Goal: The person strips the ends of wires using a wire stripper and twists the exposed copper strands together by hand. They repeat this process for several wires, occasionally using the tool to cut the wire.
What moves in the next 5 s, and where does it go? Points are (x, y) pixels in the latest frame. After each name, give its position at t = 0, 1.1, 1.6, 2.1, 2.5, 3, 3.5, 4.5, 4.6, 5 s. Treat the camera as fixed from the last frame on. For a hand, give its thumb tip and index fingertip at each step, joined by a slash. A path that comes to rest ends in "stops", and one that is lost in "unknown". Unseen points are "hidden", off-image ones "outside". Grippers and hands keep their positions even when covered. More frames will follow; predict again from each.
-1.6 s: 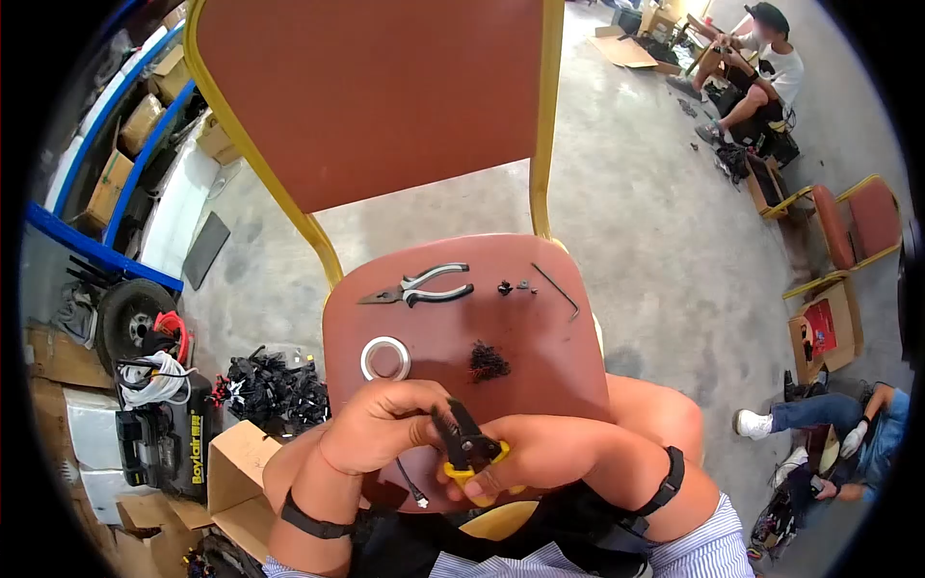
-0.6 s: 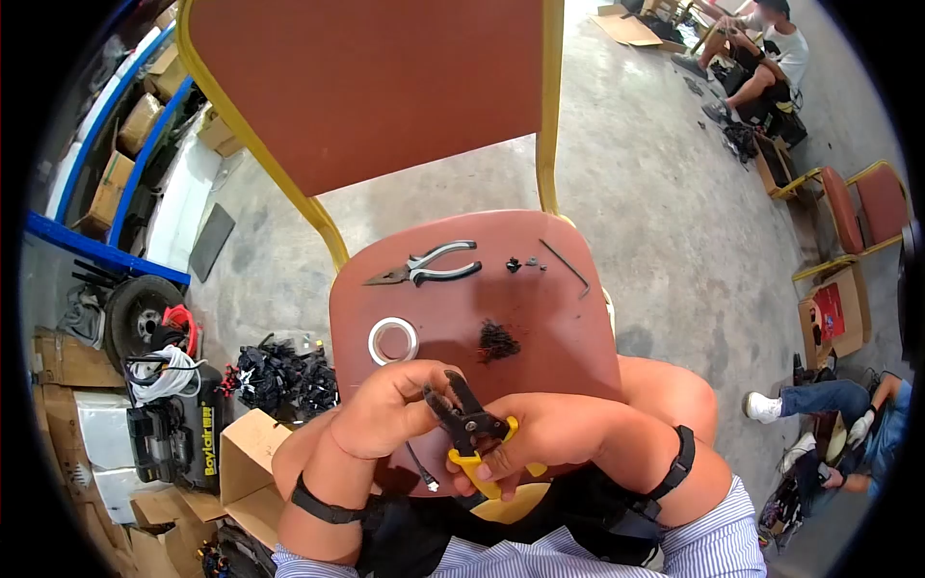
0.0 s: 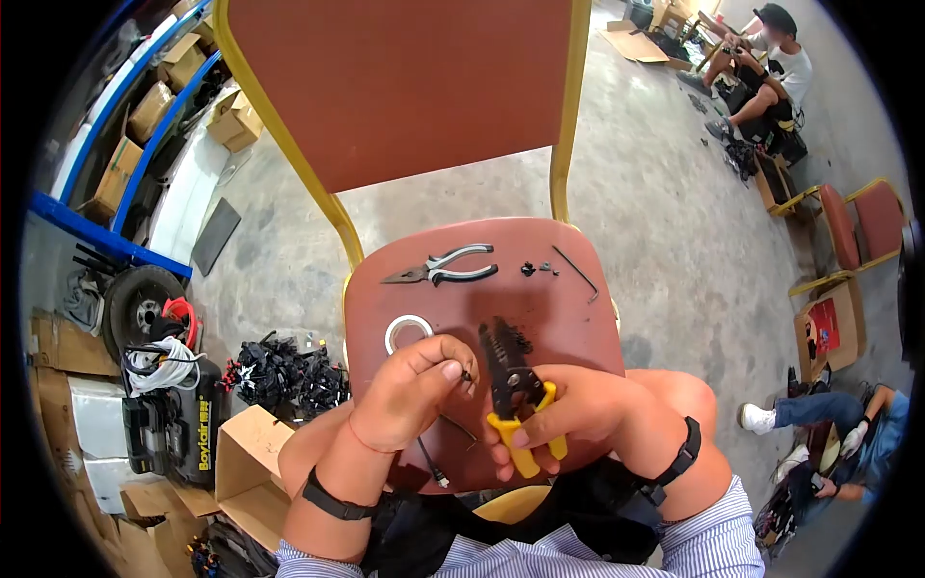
yellow-handled wire stripper: (516, 390) (605, 286) (603, 294) (603, 294) (592, 299) (583, 302) (580, 303) (658, 240) (654, 240) (647, 237)
black cable with white connector: (425, 451) (445, 453) stops
small black plastic connector piece: (467, 376) (491, 356) hidden hidden hidden hidden hidden hidden hidden (522, 271)
left hand: (455, 363)/(471, 371) (486, 366)/(485, 357) (489, 369)/(489, 359) (489, 366)/(488, 358) (493, 369)/(489, 360) (490, 366)/(490, 357) (493, 368)/(494, 360) (523, 316)/(515, 308) (530, 296)/(521, 290) (529, 271)/(525, 265)
right hand: (512, 442)/(490, 441) (569, 319)/(563, 304) (569, 325)/(562, 312) (572, 324)/(564, 312) (564, 329)/(558, 318) (556, 332)/(547, 315) (556, 333)/(547, 318) (639, 257)/(625, 250) (635, 257)/(624, 250) (631, 257)/(624, 252)

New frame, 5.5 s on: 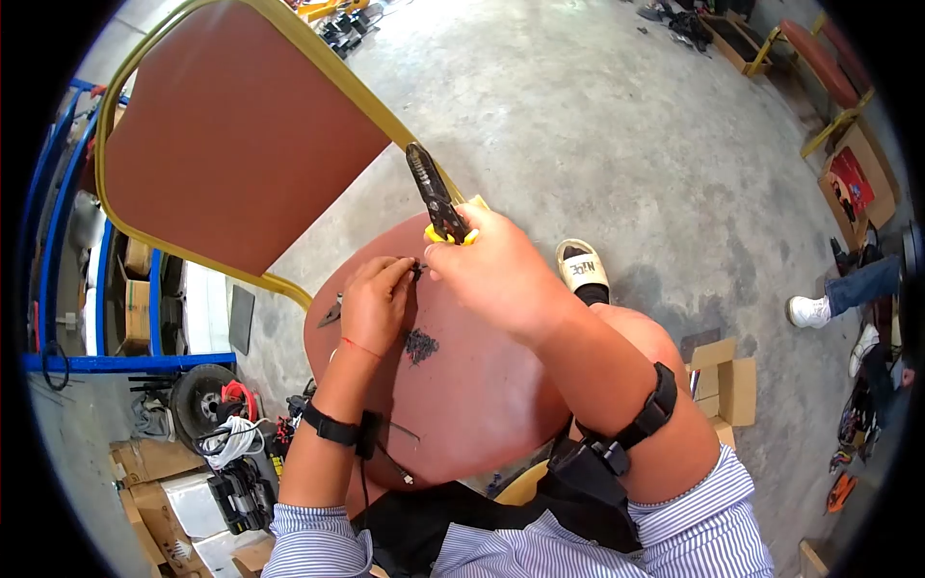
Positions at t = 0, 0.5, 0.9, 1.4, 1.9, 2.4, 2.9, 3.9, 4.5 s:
yellow-handled wire stripper: (447, 218) (440, 223) (441, 227) (398, 289) (354, 331) (409, 302) (400, 343) (386, 364) (384, 353)
black cable with white connector: (384, 454) (384, 454) (384, 454) (384, 454) (373, 468) (345, 462) (327, 423) (306, 435) (328, 455)
left hand: (407, 277)/(409, 266) (396, 274)/(402, 262) (313, 315)/(313, 313) (324, 396)/(323, 386) (393, 440)/(394, 429) (376, 419)/(372, 408) (316, 372)/(324, 363) (301, 360)/(307, 351) (347, 364)/(346, 354)
right hand: (434, 247)/(436, 241) (433, 253)/(431, 240) (422, 268)/(416, 254) (404, 323)/(384, 305) (351, 358)/(346, 355) (413, 351)/(394, 315) (405, 383)/(385, 352) (416, 377)/(383, 346) (424, 373)/(383, 331)

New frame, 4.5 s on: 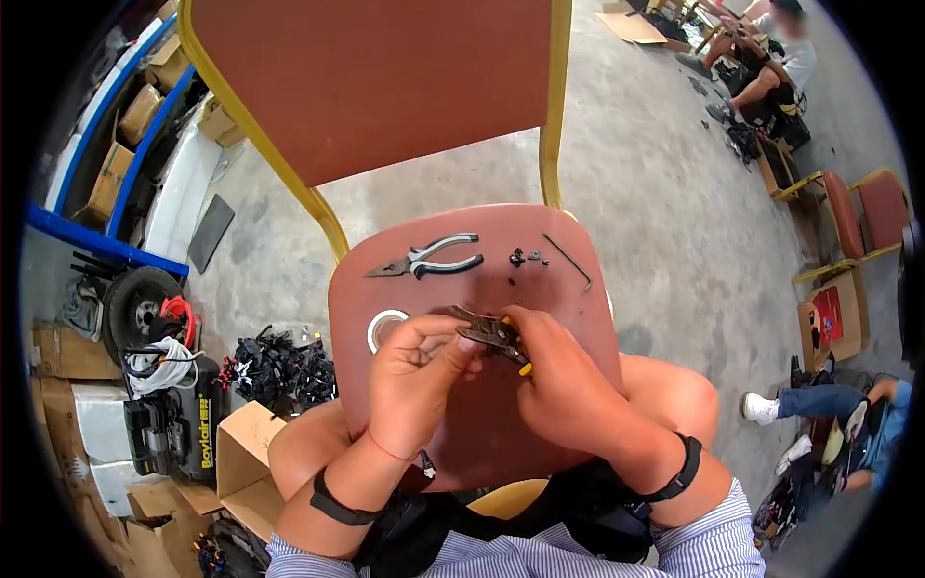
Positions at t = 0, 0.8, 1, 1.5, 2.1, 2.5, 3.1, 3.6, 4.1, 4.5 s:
left hand: (465, 340)/(462, 327) (454, 341)/(454, 328) (455, 344)/(454, 328) (457, 352)/(456, 332) (462, 358)/(457, 333) (461, 359)/(459, 340) (459, 351)/(460, 346) (456, 355)/(458, 345) (458, 356)/(460, 351) (454, 357)/(460, 353)
right hand: (539, 371)/(510, 314) (527, 357)/(518, 290) (527, 351)/(523, 301) (523, 348)/(528, 324) (519, 335)/(516, 304) (525, 340)/(511, 278) (514, 333)/(516, 282) (512, 334)/(513, 298) (516, 336)/(525, 325) (510, 335)/(511, 289)

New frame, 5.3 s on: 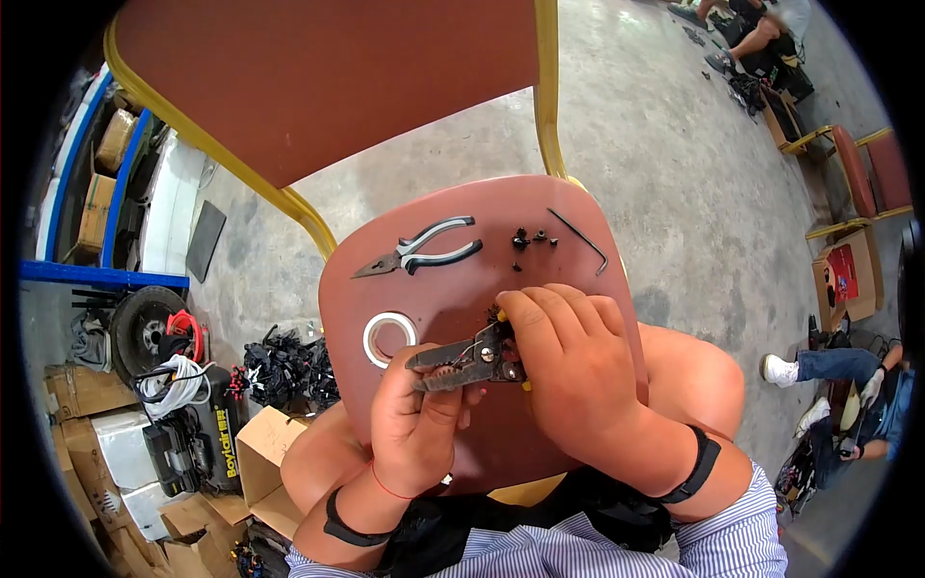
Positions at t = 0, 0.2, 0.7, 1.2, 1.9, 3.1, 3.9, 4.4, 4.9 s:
yellow-handled wire stripper: (493, 355) (494, 357) (493, 365) (488, 353) (478, 345) (513, 337) (507, 367) (523, 344) (508, 354)
black cable with white connector: (447, 477) (447, 478) (443, 480) (451, 448) (445, 465) (416, 453) (437, 471) (423, 444) (436, 465)
left hand: (450, 380)/(462, 368) (450, 378)/(462, 369) (449, 382)/(456, 379) (442, 378)/(449, 380) (421, 376)/(435, 383) (379, 363)/(403, 360) (473, 388)/(472, 366) (408, 358)/(416, 344) (452, 371)/(467, 350)
right hand: (517, 344)/(513, 300) (520, 344)/(521, 316) (528, 371)/(517, 340) (514, 358)/(509, 331) (503, 358)/(488, 331) (550, 332)/(546, 315) (542, 346)/(542, 324) (560, 340)/(545, 294) (540, 359)/(523, 296)

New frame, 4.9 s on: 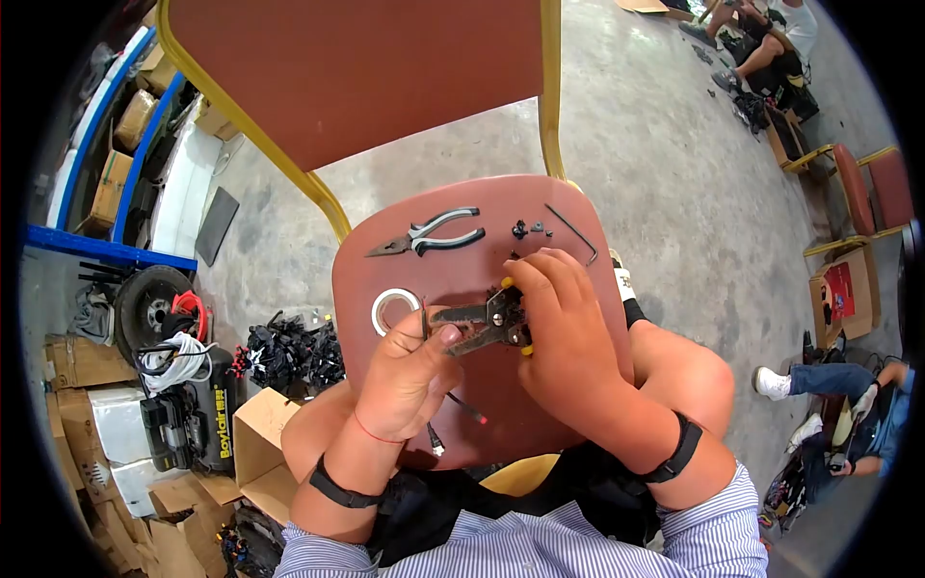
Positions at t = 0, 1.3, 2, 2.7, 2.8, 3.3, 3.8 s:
yellow-handled wire stripper: (502, 319) (481, 332) (479, 333) (491, 332) (494, 329) (494, 335) (487, 338)
black cable with white connector: (432, 415) (469, 412) (466, 407) (476, 407) stops
left hand: (452, 328)/(466, 312) (444, 342)/(459, 346) (445, 341)/(451, 334) (457, 340)/(471, 330) (457, 339)/(472, 331) (464, 351)/(470, 348) (462, 347)/(470, 339)
right hand: (530, 329)/(516, 267) (503, 318)/(502, 265) (504, 323)/(507, 302) (525, 327)/(525, 316) (527, 328)/(525, 308) (519, 327)/(519, 281) (509, 324)/(516, 277)

